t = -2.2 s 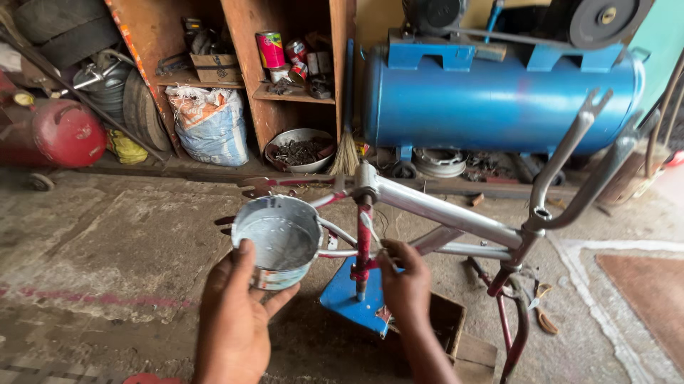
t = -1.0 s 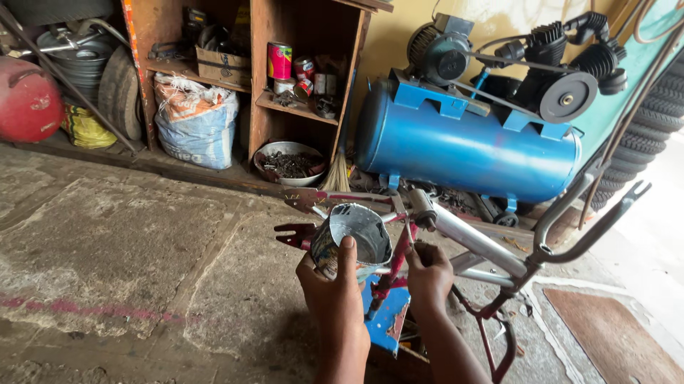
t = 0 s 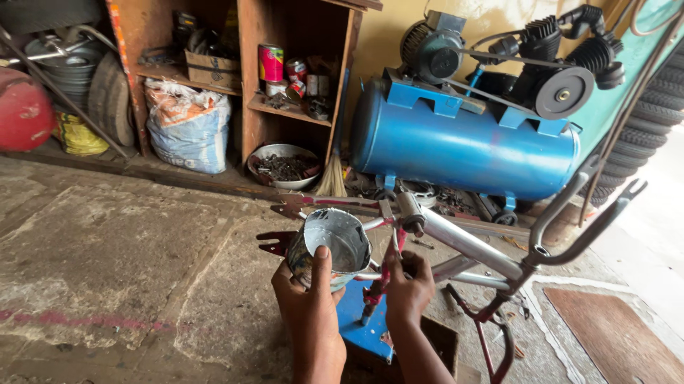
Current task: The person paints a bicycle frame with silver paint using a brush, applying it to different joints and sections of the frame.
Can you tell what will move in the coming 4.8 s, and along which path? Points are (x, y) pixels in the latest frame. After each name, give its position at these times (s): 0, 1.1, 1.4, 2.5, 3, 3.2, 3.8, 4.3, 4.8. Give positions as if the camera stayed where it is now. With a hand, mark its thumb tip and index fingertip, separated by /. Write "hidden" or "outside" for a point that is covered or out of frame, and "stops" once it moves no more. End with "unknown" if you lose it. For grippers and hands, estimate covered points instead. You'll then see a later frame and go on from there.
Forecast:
open tin of silver paint: (329, 247) (339, 250) (339, 254) (347, 261) (348, 259) (346, 257) (337, 252) (331, 253) (329, 253)
thin paint brush: (397, 244) (397, 249) (389, 272) (386, 284) (390, 278) (390, 266) (382, 264) (376, 263) (377, 265)
left hand: (321, 249)/(299, 257) (334, 257)/(305, 258) (334, 260)/(308, 260) (346, 267)/(316, 265) (344, 264)/(315, 265) (341, 262)/(312, 262) (331, 259)/(303, 261) (324, 258)/(298, 259) (321, 258)/(297, 261)
right hand: (391, 256)/(398, 254) (395, 255)/(392, 256) (394, 273)/(392, 275) (391, 283)/(389, 284) (400, 281)/(397, 283) (404, 268)/(401, 277) (392, 273)/(390, 271) (383, 280)/(386, 270) (388, 271)/(385, 271)

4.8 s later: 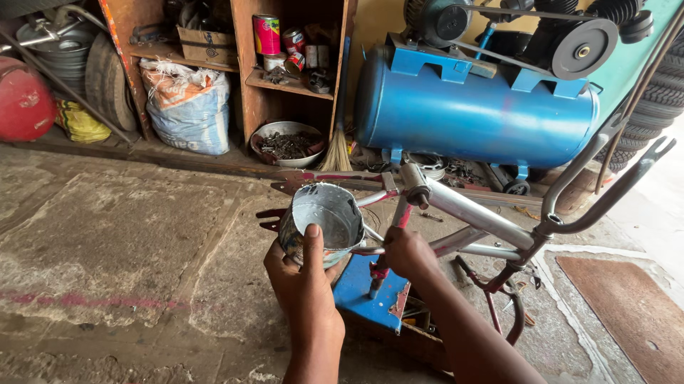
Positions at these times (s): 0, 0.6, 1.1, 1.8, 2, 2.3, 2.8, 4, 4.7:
open tin of silver paint: (322, 224) (321, 221) (322, 223) (322, 226) (323, 226) (327, 229) (328, 227) (365, 239) (371, 262)
thin paint brush: (377, 237) (382, 239) (390, 240) (356, 265) (395, 264) (355, 269) (395, 265) (416, 239) (438, 208)
left hand: (313, 229)/(291, 233) (313, 226)/(288, 232) (314, 229)/(287, 234) (315, 233)/(289, 234) (315, 232)/(290, 234) (319, 232)/(289, 235) (323, 231)/(292, 231) (367, 243)/(334, 243) (362, 252)/(350, 258)
right hand: (389, 242)/(386, 242) (391, 241)/(389, 243) (399, 246)/(397, 245) (363, 281)/(362, 276) (397, 283)/(395, 274) (361, 286)/(361, 279) (405, 277)/(403, 273) (439, 243)/(433, 245) (449, 213)/(448, 206)

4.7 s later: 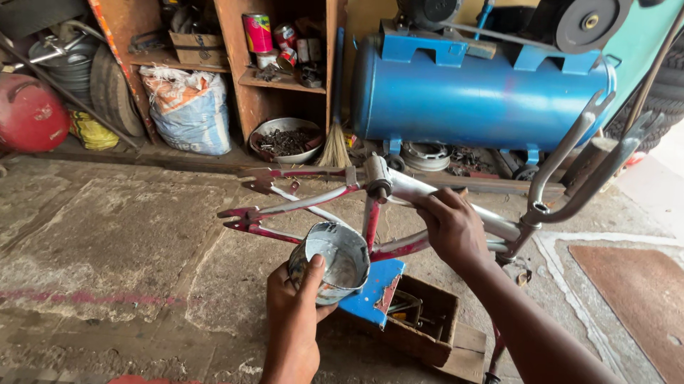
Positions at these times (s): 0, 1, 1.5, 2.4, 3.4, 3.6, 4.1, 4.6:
open tin of silver paint: (330, 262) (328, 260) (322, 256) (316, 257) (317, 247) (313, 246) (308, 245) (305, 242)
thin paint brush: (407, 204) (393, 205) (378, 209) (373, 213) (403, 179) (379, 181) (416, 200) (390, 213)
left hand: (317, 253)/(313, 259) (319, 253)/(299, 258) (314, 249)/(291, 256) (305, 249)/(284, 260) (308, 244)/(288, 252) (306, 241)/(286, 251) (300, 243)/(285, 247) (295, 241)/(278, 245)
right hand: (418, 208)/(417, 201) (404, 208)/(402, 205) (388, 221)/(392, 216) (377, 223)/(381, 222) (418, 176)/(419, 178) (398, 165)/(402, 174) (429, 219)/(425, 214) (398, 234)/(397, 225)

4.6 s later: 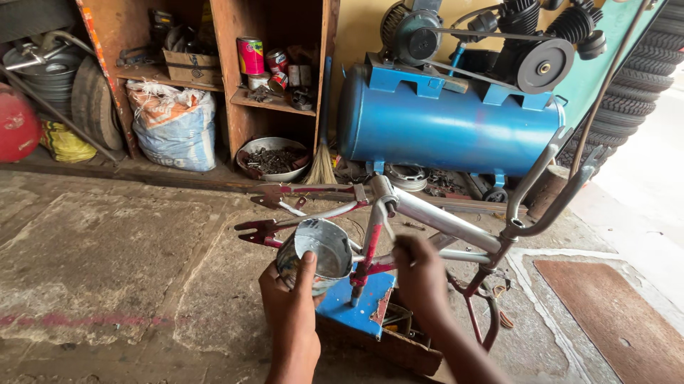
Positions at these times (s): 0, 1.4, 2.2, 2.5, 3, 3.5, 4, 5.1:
open tin of silver paint: (315, 256) (312, 261) (320, 259) (317, 259) (314, 258) (317, 259) (318, 262) (338, 273)
thin paint brush: (389, 229) (402, 229) (401, 210) (404, 224) (360, 266) (395, 247) (378, 270) (365, 267)
left hand: (310, 255)/(286, 260) (307, 260)/(292, 263) (316, 259)/(302, 261) (314, 258)/(298, 260) (310, 256)/(301, 258) (313, 259)/(299, 258) (315, 262)/(300, 260) (340, 277)/(311, 268)
right hand: (397, 249)/(396, 241) (413, 242)/(410, 238) (422, 217)/(417, 209) (413, 244)/(405, 233) (371, 253)/(366, 248) (404, 254)/(400, 250) (400, 267)/(388, 266) (391, 267)/(387, 265)

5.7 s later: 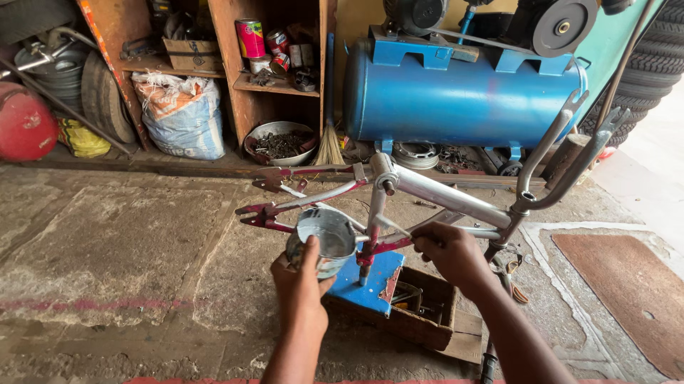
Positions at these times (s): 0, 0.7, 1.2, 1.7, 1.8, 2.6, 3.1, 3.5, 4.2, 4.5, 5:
open tin of silver paint: (322, 241) (296, 246) (284, 241) (284, 243) (283, 243) (334, 258) (320, 247) (312, 243) (307, 241) (310, 241) (316, 246)
thin paint brush: (397, 227) (369, 240) (365, 230) (360, 236) (358, 251) (388, 261) (373, 262) (369, 255) (362, 269) (367, 270) (381, 252)
left hand: (314, 239)/(295, 251) (279, 247)/(284, 244) (268, 243)/(267, 239) (266, 246)/(267, 242) (267, 246)/(268, 241) (322, 258)/(320, 261) (310, 247)/(300, 251) (305, 244)/(291, 246) (301, 243)/(285, 247) (302, 244)/(285, 248) (309, 247)/(295, 249)
right hand: (418, 241)/(411, 233) (361, 249)/(368, 236) (379, 222)/(375, 209) (369, 228)/(374, 212) (361, 245)/(368, 233) (394, 280)/(394, 268) (388, 273)/(378, 264) (379, 270)/(376, 259) (364, 278)/(362, 279) (372, 277)/(371, 273) (397, 256)/(390, 253)

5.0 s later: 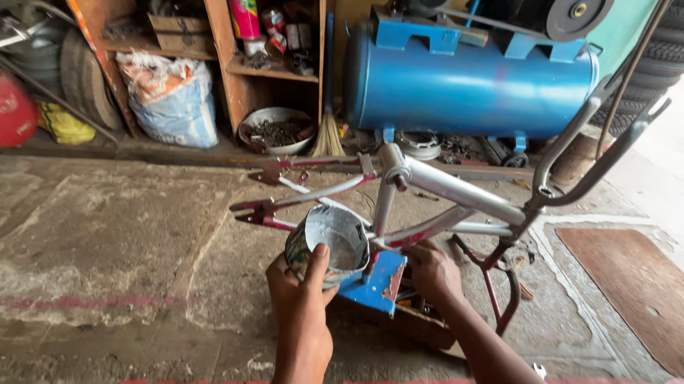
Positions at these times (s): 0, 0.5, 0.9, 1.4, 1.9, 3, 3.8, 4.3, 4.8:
open tin of silver paint: (328, 244) (325, 243) (329, 244) (332, 249) (337, 252) (354, 257) stops
thin paint brush: (391, 249) (394, 234) (399, 227) (376, 273) (374, 268) (436, 248) (440, 250) (443, 243) (415, 250)
left hand: (322, 246)/(303, 247) (319, 245)/(300, 248) (324, 247)/(300, 250) (329, 250)/(312, 249) (329, 257)/(321, 252) (346, 257)/(324, 258) (351, 253)/(333, 252) (350, 250)/(326, 254) (346, 252)/(324, 254)
right hand: (408, 253)/(401, 249) (418, 230)/(408, 232) (418, 231)/(412, 227) (390, 288)/(389, 281) (390, 278)/(385, 270) (449, 270)/(443, 257) (441, 271)/(440, 259) (451, 256)/(448, 247) (434, 264)/(425, 254)

